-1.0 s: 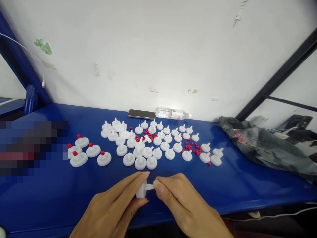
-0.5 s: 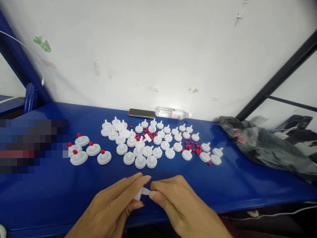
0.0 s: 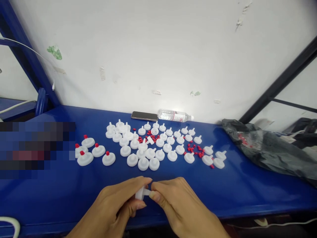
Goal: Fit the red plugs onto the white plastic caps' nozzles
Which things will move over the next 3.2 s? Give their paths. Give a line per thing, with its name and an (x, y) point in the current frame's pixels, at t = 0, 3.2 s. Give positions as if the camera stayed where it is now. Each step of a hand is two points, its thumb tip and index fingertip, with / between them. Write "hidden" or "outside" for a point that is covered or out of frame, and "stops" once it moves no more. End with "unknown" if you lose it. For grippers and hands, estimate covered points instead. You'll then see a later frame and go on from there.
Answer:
white nozzle cap: (142, 193) (99, 163)
white nozzle cap: (154, 164) (142, 195)
left hand: (139, 197)/(149, 181) (144, 200)/(142, 186)
right hand: (154, 192)/(152, 207) (158, 190)/(152, 178)

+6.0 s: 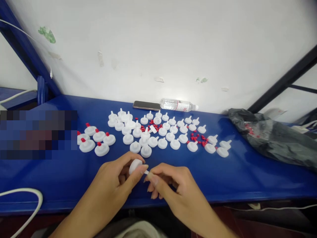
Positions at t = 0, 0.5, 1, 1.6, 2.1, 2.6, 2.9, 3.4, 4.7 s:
white nozzle cap: (137, 168) (135, 163) (137, 169) (132, 168) (134, 173) (138, 173) (139, 175) (144, 181) (147, 181)
small red plug: (124, 222) outside (129, 222) (157, 180) (156, 175) (156, 171) (156, 174) hidden hidden
left hand: (148, 164)/(144, 168) (143, 160)/(142, 163) (146, 166)/(143, 166) (141, 161)/(137, 166) (138, 162)/(139, 180) (150, 177)/(147, 178) (148, 183)/(149, 182) (150, 188)/(150, 177) (150, 185)/(147, 186)
right hand: (148, 176)/(143, 185) outside outside (155, 179)/(153, 190) (153, 168)/(143, 162) (149, 175)/(152, 171) (146, 179)/(152, 178) (151, 171)/(163, 190) (153, 169)/(156, 189)

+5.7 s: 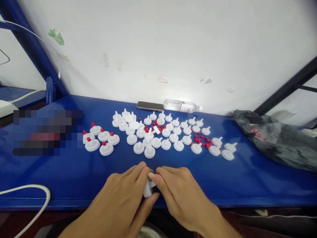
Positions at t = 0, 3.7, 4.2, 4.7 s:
white nozzle cap: (149, 186) (109, 155) stops
white nozzle cap: (139, 148) hidden (134, 154) (153, 158)
left hand: (152, 190)/(154, 188) (144, 156)/(145, 161) (140, 156)/(143, 150) (157, 161)/(158, 146)

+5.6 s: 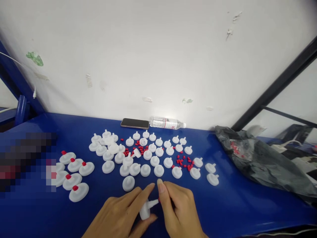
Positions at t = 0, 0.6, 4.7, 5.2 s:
white nozzle cap: (147, 208) (144, 207) (84, 186) (84, 186)
left hand: (148, 214)/(155, 191) (149, 208)/(154, 191) (127, 184)/(124, 179) unknown
right hand: (160, 186)/(162, 209) (156, 191)/(155, 211) (200, 170)/(196, 174) (203, 169)/(201, 170)

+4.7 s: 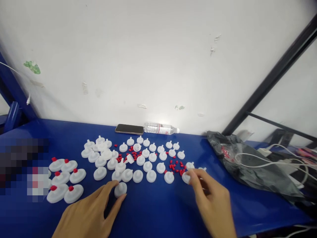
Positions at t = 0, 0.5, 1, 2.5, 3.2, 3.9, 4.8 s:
white nozzle cap: (120, 190) (122, 191) (123, 193) (129, 210) (133, 212) (133, 215) (93, 204)
small red plug: hidden (190, 174) (189, 174) (142, 206) (144, 206) hidden hidden
right hand: (189, 174)/(185, 178) (194, 173)/(192, 174) (194, 171)/(192, 173) (138, 202)/(140, 201) (145, 200)/(147, 223) (143, 208)/(147, 227) (141, 212)/(146, 237)

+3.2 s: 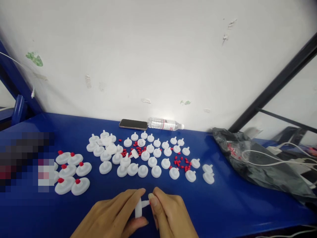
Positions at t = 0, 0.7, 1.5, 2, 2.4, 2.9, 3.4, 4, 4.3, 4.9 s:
white nozzle cap: (140, 207) (140, 210) (99, 197) (85, 190) (75, 184) stops
white nozzle cap: (122, 171) (122, 171) (122, 171) (122, 171) (122, 171) (117, 181) (122, 184) (121, 183) (121, 183) (116, 191)
small red plug: (150, 202) hidden hidden hidden (72, 179) stops
small red plug: hidden hidden hidden hidden hidden hidden hidden hidden (188, 170) (193, 165)
right hand: (151, 196)/(154, 218) (150, 204)/(154, 222) (147, 207)/(153, 231) (148, 205)/(154, 228) (148, 205)/(154, 229) (149, 203)/(155, 228) (185, 174)/(177, 183) (200, 167)/(193, 170) (193, 170)/(189, 169) (199, 170)/(194, 162)

